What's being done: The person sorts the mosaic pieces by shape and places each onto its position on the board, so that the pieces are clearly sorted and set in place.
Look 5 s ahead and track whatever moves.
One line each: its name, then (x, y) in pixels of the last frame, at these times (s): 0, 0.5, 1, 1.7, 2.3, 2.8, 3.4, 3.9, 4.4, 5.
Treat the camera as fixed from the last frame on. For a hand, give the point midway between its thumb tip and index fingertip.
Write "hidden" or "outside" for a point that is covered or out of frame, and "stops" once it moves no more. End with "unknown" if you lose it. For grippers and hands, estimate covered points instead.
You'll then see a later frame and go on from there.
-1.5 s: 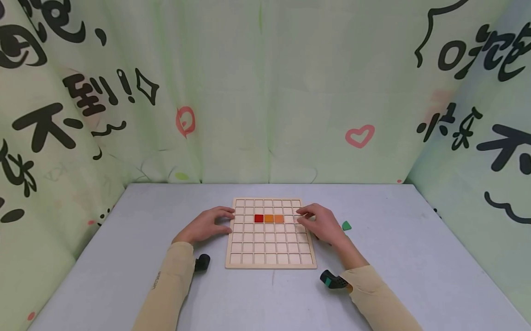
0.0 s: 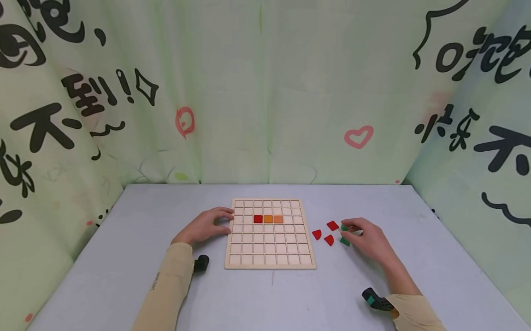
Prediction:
red square tile: (333, 225) (333, 225) (332, 226) (332, 225) (331, 224) (330, 224) (329, 220) (321, 215) (311, 213) (294, 215)
right hand: (347, 227) (344, 226) (341, 225) (339, 225) (337, 224) (336, 223) (334, 219) (328, 214) (317, 211) (300, 212)

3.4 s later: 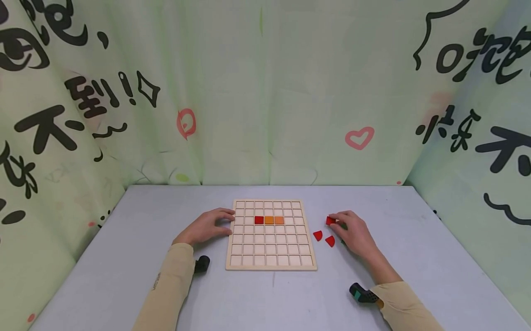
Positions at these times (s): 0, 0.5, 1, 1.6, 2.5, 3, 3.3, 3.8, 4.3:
red square tile: (330, 221) (322, 216) (312, 214) (295, 216) (289, 220) stops
right hand: (335, 220) (329, 215) (318, 213) (301, 213) (295, 217) stops

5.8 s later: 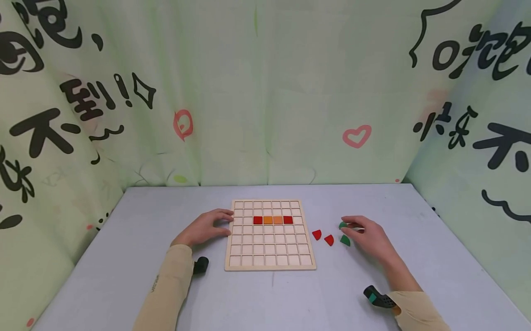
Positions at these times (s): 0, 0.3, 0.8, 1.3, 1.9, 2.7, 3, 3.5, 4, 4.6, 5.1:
green quarter-circle tile: (343, 225) (343, 225) (344, 226) (343, 225) (342, 223) (337, 222) (331, 222) (319, 216) (301, 217) (278, 224) (266, 229)
right hand: (347, 223) (351, 225) (351, 225) (347, 224) (351, 223) (344, 221) (339, 220) (327, 215) (309, 216) (286, 223) (274, 228)

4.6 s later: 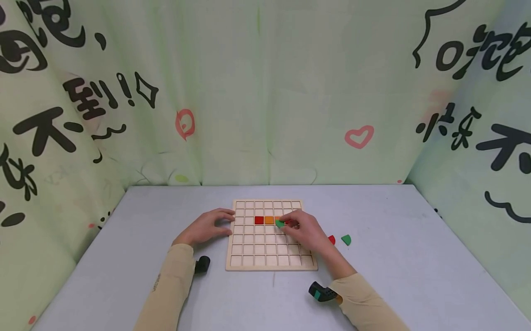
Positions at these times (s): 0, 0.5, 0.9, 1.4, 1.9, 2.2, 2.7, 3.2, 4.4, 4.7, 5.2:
green quarter-circle tile: (280, 224) (267, 229) (261, 230) stops
right hand: (287, 223) (275, 228) (269, 230) (267, 228) (267, 227) (267, 226) (268, 226) (296, 216) (347, 236) (348, 238) (346, 231)

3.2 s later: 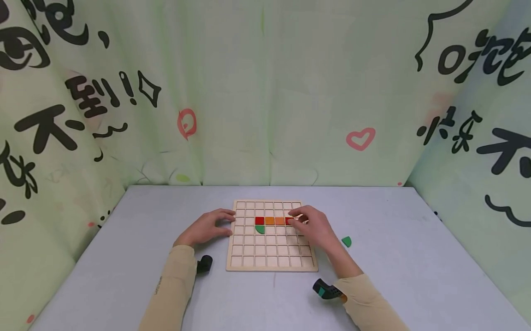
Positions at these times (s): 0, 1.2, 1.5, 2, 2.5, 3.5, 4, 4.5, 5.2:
green quarter-circle tile: (347, 242) (346, 240) (346, 242) (344, 232) (343, 233) (339, 231) stops
right hand: (296, 217) (348, 237) (348, 240) (347, 232) (345, 234) (342, 231) stops

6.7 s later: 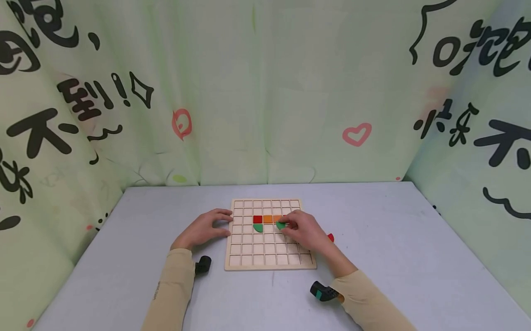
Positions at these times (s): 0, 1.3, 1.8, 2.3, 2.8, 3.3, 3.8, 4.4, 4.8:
green quarter-circle tile: (280, 225) (268, 227) stops
right hand: (287, 225) (275, 227) (274, 226) (276, 226) (276, 226) (276, 226) (276, 226) (280, 223) (305, 218)

